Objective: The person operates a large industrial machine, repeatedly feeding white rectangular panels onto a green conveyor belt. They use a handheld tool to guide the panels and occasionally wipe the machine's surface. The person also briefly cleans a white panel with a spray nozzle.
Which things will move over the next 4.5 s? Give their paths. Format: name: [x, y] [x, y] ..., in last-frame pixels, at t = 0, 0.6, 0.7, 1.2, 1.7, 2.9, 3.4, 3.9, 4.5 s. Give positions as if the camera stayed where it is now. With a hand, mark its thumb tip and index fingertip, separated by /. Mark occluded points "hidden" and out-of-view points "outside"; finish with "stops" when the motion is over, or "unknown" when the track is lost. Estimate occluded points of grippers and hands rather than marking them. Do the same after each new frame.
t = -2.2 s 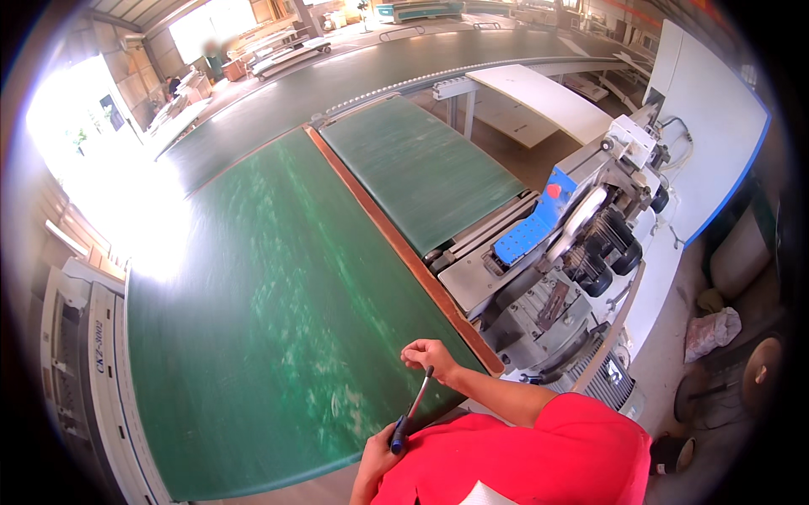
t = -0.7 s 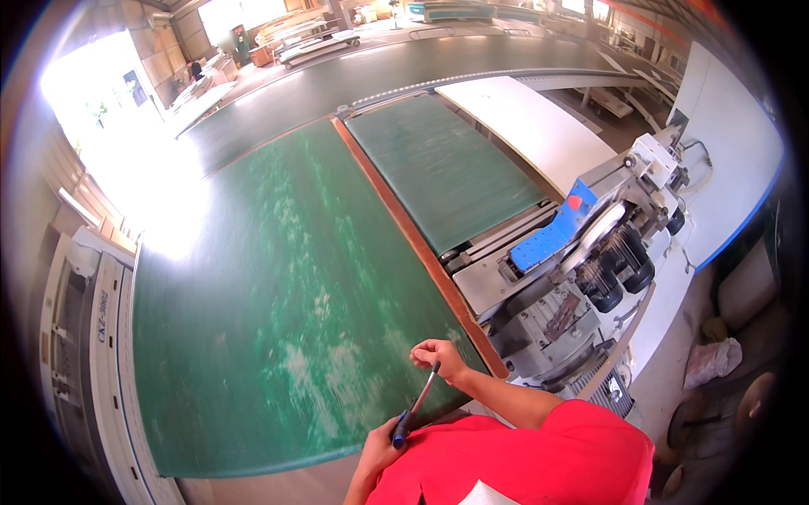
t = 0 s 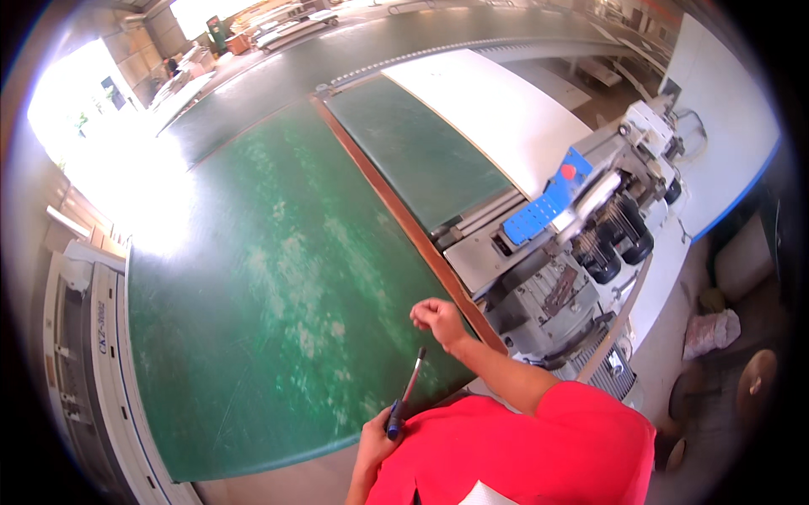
blue-handled air blow gun: [401, 404] [409, 351] [418, 337] [392, 288] [387, 327] [234, 360] [219, 437] [281, 424] [323, 417]
wide white panel: [493, 111] [493, 111] [493, 111] [493, 111] [400, 183] [201, 265] [151, 363] [95, 226] [95, 226]
left hand: [401, 426]/[400, 409] [401, 378]/[398, 376] [407, 368]/[402, 366] [389, 319]/[386, 323] [375, 359]/[372, 360] [243, 387]/[248, 389] [235, 452]/[231, 450] [293, 448]/[289, 439] [324, 441]/[324, 431]
right hand: [415, 309]/[412, 314] [456, 269]/[452, 269] [461, 270]/[456, 270] [464, 247]/[461, 247] [478, 198]/[480, 187] [381, 281]/[389, 262] [283, 388]/[279, 366] [316, 414]/[312, 405] [358, 413]/[355, 405]

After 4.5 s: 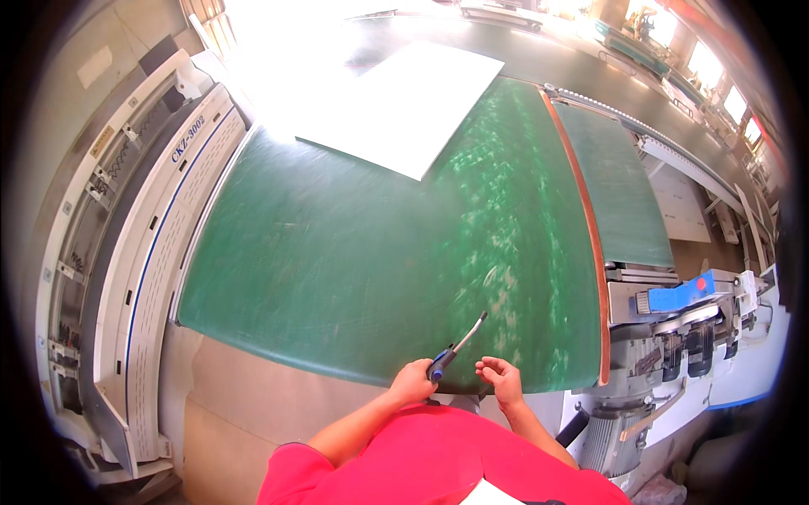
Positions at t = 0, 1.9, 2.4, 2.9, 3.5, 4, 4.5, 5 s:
blue-handled air blow gun: [449, 355] [452, 359] [450, 360] [455, 361] [452, 362] [450, 363] [451, 365] [455, 371]
right hand: [485, 368]/[483, 359] [480, 361]/[478, 353] [477, 361]/[475, 351] [477, 363]/[475, 354] [471, 365]/[470, 354] [467, 364]/[467, 355] [467, 366]/[466, 356] [510, 340]/[506, 334]

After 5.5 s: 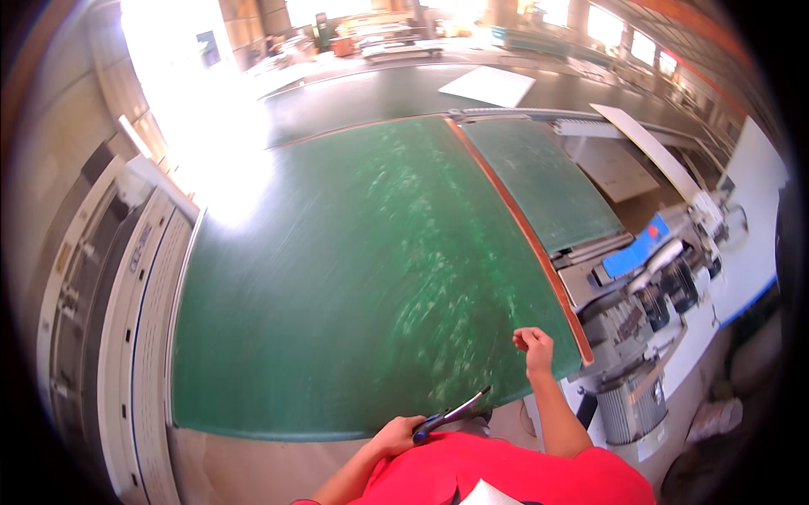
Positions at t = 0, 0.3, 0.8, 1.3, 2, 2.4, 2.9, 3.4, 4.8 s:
blue-handled air blow gun: [440, 420] [454, 416] [451, 414] [448, 411] [442, 412] [447, 412] [448, 402] [498, 367] [534, 271]
left hand: [432, 438]/[428, 427] [448, 434]/[438, 423] [446, 433]/[437, 422] [444, 432]/[434, 423] [436, 429]/[432, 418] [440, 430]/[434, 420] [450, 423]/[437, 415] [495, 383]/[488, 378] [517, 275]/[509, 276]
right hand: [524, 328]/[516, 333] [512, 331]/[505, 336] [511, 333]/[506, 332] [500, 340]/[496, 335] [511, 332]/[508, 326] [506, 334]/[505, 327] [497, 330]/[497, 324] [531, 291]/[528, 287] [592, 252]/[590, 248]

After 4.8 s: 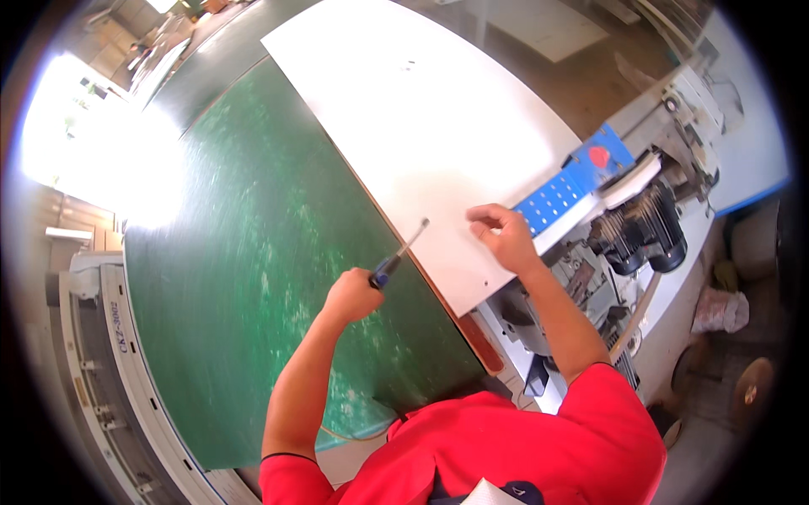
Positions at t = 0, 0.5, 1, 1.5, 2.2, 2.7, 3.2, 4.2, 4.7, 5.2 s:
blue-handled air blow gun: [393, 263] [341, 291] [345, 333] [280, 407] [285, 443] [333, 430] [334, 435] [339, 439] stops
long wide white panel: [423, 126] [385, 170] [303, 213] [191, 378] hidden hidden hidden hidden hidden hidden
left hand: [363, 284]/[358, 284] [347, 320]/[342, 318] [355, 359]/[345, 351] [294, 424]/[289, 421] [301, 457]/[301, 455] [335, 447]/[333, 435] [335, 453]/[333, 447] [344, 456]/[338, 442] stops
right hand: [474, 226]/[471, 216] [504, 139]/[509, 124] [456, 167]/[460, 152] [403, 308]/[411, 300] [327, 409]/[327, 402] [346, 407]/[345, 399] [349, 425]/[350, 413] [348, 426]/[344, 417] stops

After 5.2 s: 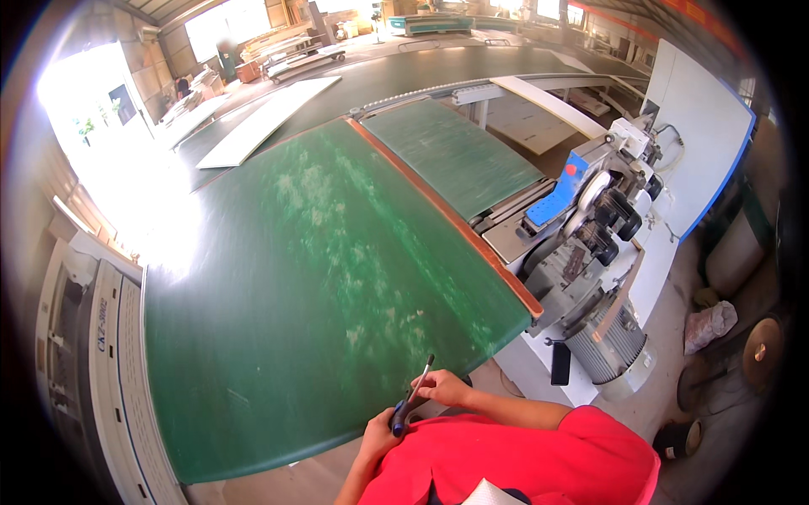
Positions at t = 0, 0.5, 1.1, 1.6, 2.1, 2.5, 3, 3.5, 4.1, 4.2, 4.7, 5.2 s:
blue-handled air blow gun: [406, 407] [404, 409] [409, 404] [408, 404] [407, 406] [406, 406] [409, 394] [437, 328] [459, 264] [454, 264] [364, 334] [398, 421]
long narrow white panel: [551, 104] [551, 104] [551, 104] [551, 104] [551, 104] [551, 104] [551, 104] [551, 104] [467, 129] [473, 121] [392, 198] [332, 272]
left hand: [407, 424]/[401, 415] [407, 426]/[400, 418] [412, 423]/[405, 412] [412, 423]/[404, 413] [409, 424]/[404, 414] [412, 424]/[406, 413] [415, 411]/[409, 401] [442, 343]/[433, 347] [463, 285]/[457, 288] [459, 283]/[454, 286] [378, 356]/[374, 351] [402, 441]/[391, 426]
right hand: [417, 391]/[412, 386] [414, 390]/[409, 385] [419, 386]/[413, 381] [418, 386]/[412, 382] [418, 390]/[413, 385] [418, 392]/[411, 388] [435, 347]/[431, 342] [484, 207]/[484, 200] [498, 197]/[500, 187] [485, 207]/[486, 197] [439, 294]/[436, 280] [486, 384]/[489, 377]

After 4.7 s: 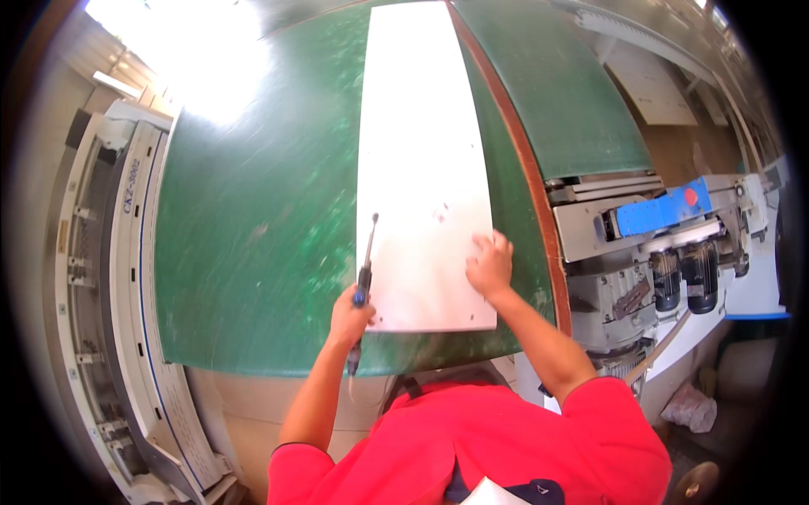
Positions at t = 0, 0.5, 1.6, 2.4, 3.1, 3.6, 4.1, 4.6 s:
blue-handled air blow gun: [364, 278] [365, 382] [253, 320] [306, 312] [376, 387] stops
long narrow white panel: [423, 164] [276, 275] [122, 144] stops
left hand: [371, 309]/[368, 300] [360, 404]/[357, 383] [262, 336]/[257, 330] [308, 343]/[309, 337] [372, 407]/[376, 385] stops
right hand: [472, 259]/[476, 238] [472, 377]/[480, 370] [457, 336]/[455, 345] [447, 351]/[445, 350] [471, 324]/[464, 325] [447, 327]/[445, 326] [437, 332]/[435, 331] [435, 335]/[433, 334]

